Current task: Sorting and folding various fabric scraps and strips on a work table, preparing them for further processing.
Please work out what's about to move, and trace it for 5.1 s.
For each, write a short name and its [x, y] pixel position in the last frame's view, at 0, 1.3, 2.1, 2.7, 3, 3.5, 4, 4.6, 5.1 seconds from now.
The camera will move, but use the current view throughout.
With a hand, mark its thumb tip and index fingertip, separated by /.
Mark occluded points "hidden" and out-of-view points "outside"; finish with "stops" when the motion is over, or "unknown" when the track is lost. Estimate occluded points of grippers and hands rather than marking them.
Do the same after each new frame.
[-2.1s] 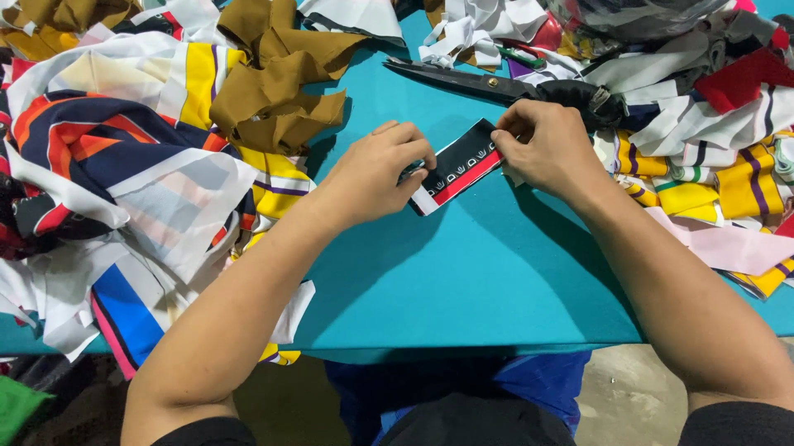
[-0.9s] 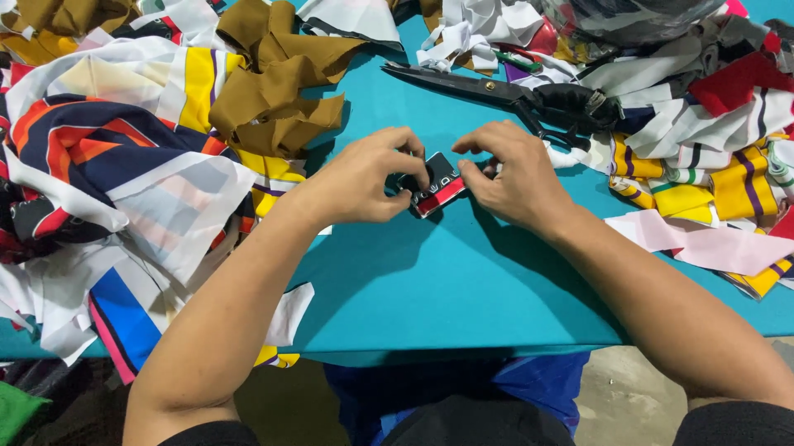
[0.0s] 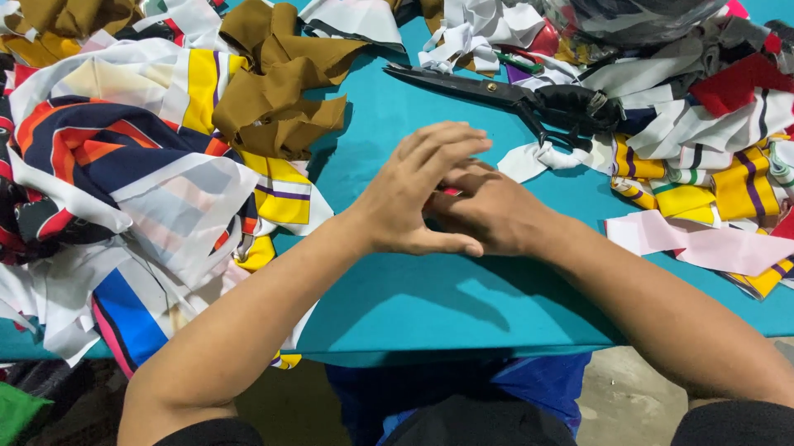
small black and red printed fabric strip: [449, 190] [446, 194] [438, 165] [445, 191] [445, 191] [445, 191] [435, 186] [444, 184] [446, 186]
left hand: [489, 254]/[489, 143] [464, 201]/[483, 156] [473, 218]/[475, 207] [484, 233]/[481, 136] [497, 273]/[494, 147] [484, 249]/[486, 134] [449, 156]/[428, 145] [441, 174]/[435, 155] [442, 173]/[441, 161]
right hand: [432, 231]/[430, 209] [505, 149]/[507, 84] [473, 210]/[463, 155] [510, 165]/[491, 116] [438, 206]/[423, 168] [487, 217]/[485, 197] [541, 177]/[514, 163] [518, 154]/[481, 90] [492, 145]/[504, 189]

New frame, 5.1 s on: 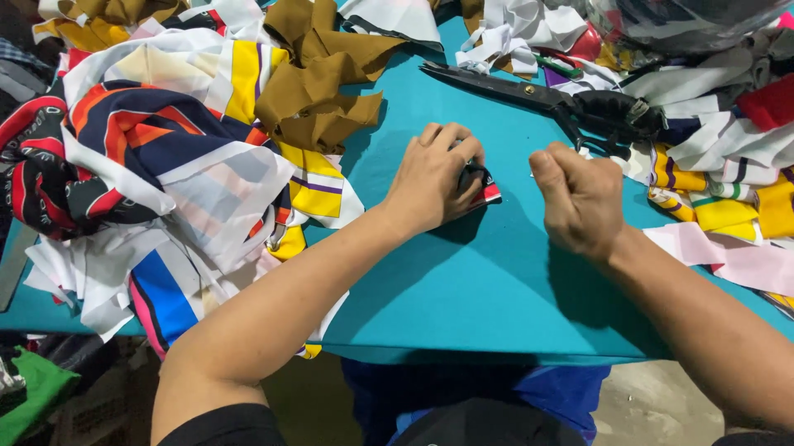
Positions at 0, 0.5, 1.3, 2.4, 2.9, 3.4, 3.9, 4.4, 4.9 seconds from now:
small black and red printed fabric strip: [479, 187] [477, 185] [479, 156] [485, 182] [480, 187] [479, 179] [481, 172] stops
left hand: [475, 174]/[475, 162] [482, 168]/[486, 139] [468, 159]/[470, 143] [484, 156]/[494, 144] [484, 162]/[485, 161] [481, 163]/[485, 155] [474, 168]/[479, 155] [479, 168]/[479, 155] [462, 163]/[476, 151]
right hand: [534, 148]/[542, 193] [490, 162]/[488, 152] [506, 161]/[495, 146] [501, 163]/[493, 145] [498, 167]/[490, 156] [496, 161]/[487, 159] [495, 173]/[486, 156] [494, 172]/[478, 148] [502, 167]/[480, 151]

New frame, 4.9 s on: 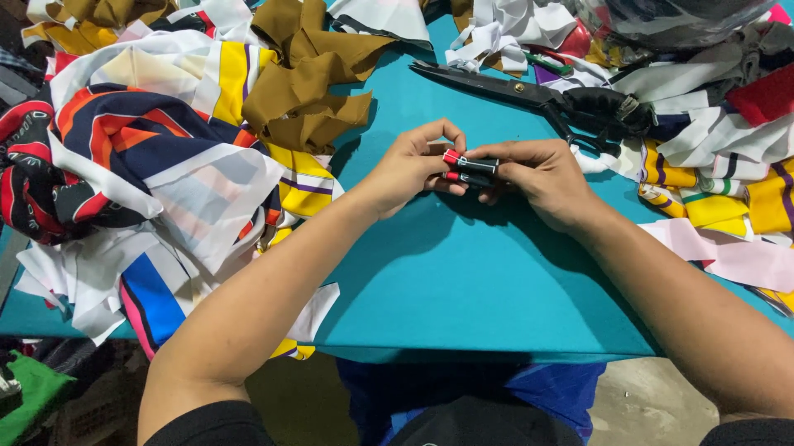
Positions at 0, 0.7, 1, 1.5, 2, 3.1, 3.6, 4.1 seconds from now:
small black and red printed fabric strip: [470, 168] [470, 172] [472, 160] [473, 154] [469, 156] [451, 183] [446, 178] [444, 176]
left hand: [451, 163]/[465, 151] [459, 162]/[466, 156] [464, 168]/[468, 147] [466, 163]/[472, 142] [470, 169]/[474, 157] [468, 172]/[473, 173] stops
right hand: [491, 167]/[469, 152] [499, 165]/[470, 155] [482, 163]/[477, 148] [479, 164]/[478, 145] [481, 164]/[475, 144] outside/[748, 1] unknown

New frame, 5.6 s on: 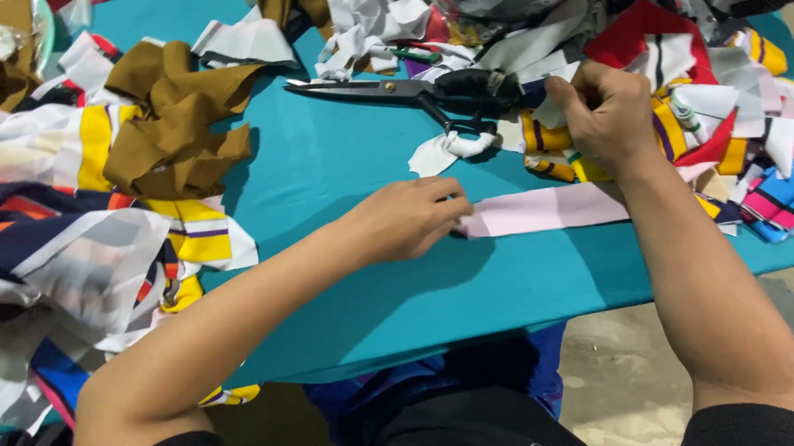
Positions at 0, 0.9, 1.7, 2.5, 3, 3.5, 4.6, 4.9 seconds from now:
pale pink fabric strip: [552, 208] [643, 182] [569, 194] stops
navy and orange striped fabric bundle: [68, 235] [44, 224] [64, 222] [356, 186] [287, 239] hidden [107, 141] [93, 156]
blue and pink striped fabric bundle: [57, 378] [57, 378] [57, 378] [57, 378] [57, 378] [57, 378] [62, 386] [75, 383]
yellow fabric with purple and white stripes: [192, 232] [192, 232] [192, 232] [192, 232] [192, 232] [149, 295] [163, 343] [163, 343]
white and pale pink fabric bundle: outside outside outside outside outside outside [75, 246] [73, 262]
left hand: [450, 225]/[466, 214] [214, 270]/[212, 263] [114, 250]/[124, 227] [226, 255]/[205, 218] [171, 326]/[129, 281] [148, 328]/[128, 296] [57, 364]/[16, 397] [40, 394]/[34, 399]
right hand: [549, 83]/[565, 102] [623, 128]/[630, 116] [367, 225]/[351, 188] [396, 228]/[361, 191] [227, 271]/[226, 249] unknown

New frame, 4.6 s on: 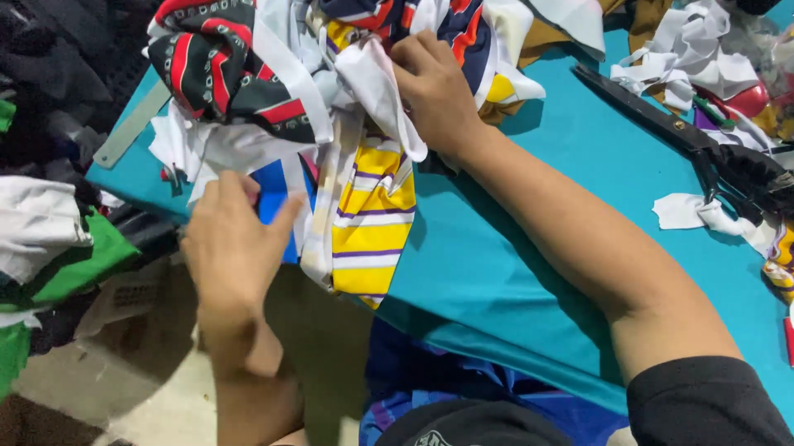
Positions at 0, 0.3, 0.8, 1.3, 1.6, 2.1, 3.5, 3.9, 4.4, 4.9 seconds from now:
navy and orange striped fabric bundle: [434, 25] [416, 32] [436, 29] stops
blue and pink striped fabric bundle: [273, 204] [270, 207] [196, 191] [459, 205] [479, 196] [556, 188] [746, 223] [764, 229] [792, 236] outside
white fabric tie strip: hidden hidden hidden hidden [498, 188] [561, 189] [690, 209] [694, 211] [688, 213] [704, 202]
yellow fabric with purple and white stripes: [372, 217] [372, 217] [338, 240] [376, 197] stops
white and pale pink fabric bundle: [372, 99] [356, 110] [306, 138] [295, 166] [295, 158] [289, 146] [376, 151] stops
left hand: [294, 186]/[250, 191] [262, 201]/[242, 201] [113, 195]/[151, 140] [483, 258]/[453, 236] [417, 216]/[379, 143] [383, 227]/[353, 160] [683, 233]/[686, 195] [680, 190]/[689, 187] [696, 210]/[709, 183] [686, 195]/[688, 200]
right hand: [367, 92]/[378, 56] [373, 125]/[362, 79] [333, 218]/[329, 186] [412, 184]/[390, 170] [449, 186]/[413, 163] [646, 248]/[626, 198] [678, 238]/[701, 192] [715, 220]/[705, 216] [682, 204]/[680, 196] [746, 178]/[720, 187]

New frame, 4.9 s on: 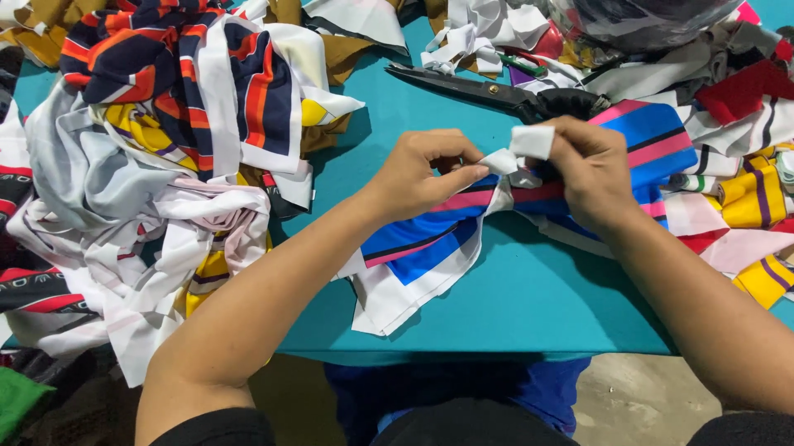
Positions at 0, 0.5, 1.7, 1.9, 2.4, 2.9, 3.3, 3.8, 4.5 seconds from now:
blue and pink striped fabric bundle: [515, 196] [515, 196] [515, 196] [515, 196] [515, 196] [549, 180] [519, 183] [524, 177] [502, 192]
white fabric tie strip: [506, 164] [498, 159] [477, 156] [474, 154] [477, 166] [479, 159] [480, 155] [482, 152] [483, 181]
left hand: [483, 166]/[485, 170] [405, 129]/[405, 148] [438, 137]/[463, 111] [431, 112]/[408, 63] [446, 169]/[484, 133] [567, 181]/[603, 153] [453, 104]/[474, 56] [489, 87]/[491, 89] [467, 171]/[489, 170]
right hand: [535, 129]/[521, 142] [624, 79]/[611, 73] [555, 151]/[569, 116] [525, 149]/[534, 145] [507, 174]/[511, 122] [483, 233]/[476, 197] [512, 163]/[523, 162] [536, 140]/[523, 138] [477, 194]/[494, 185]

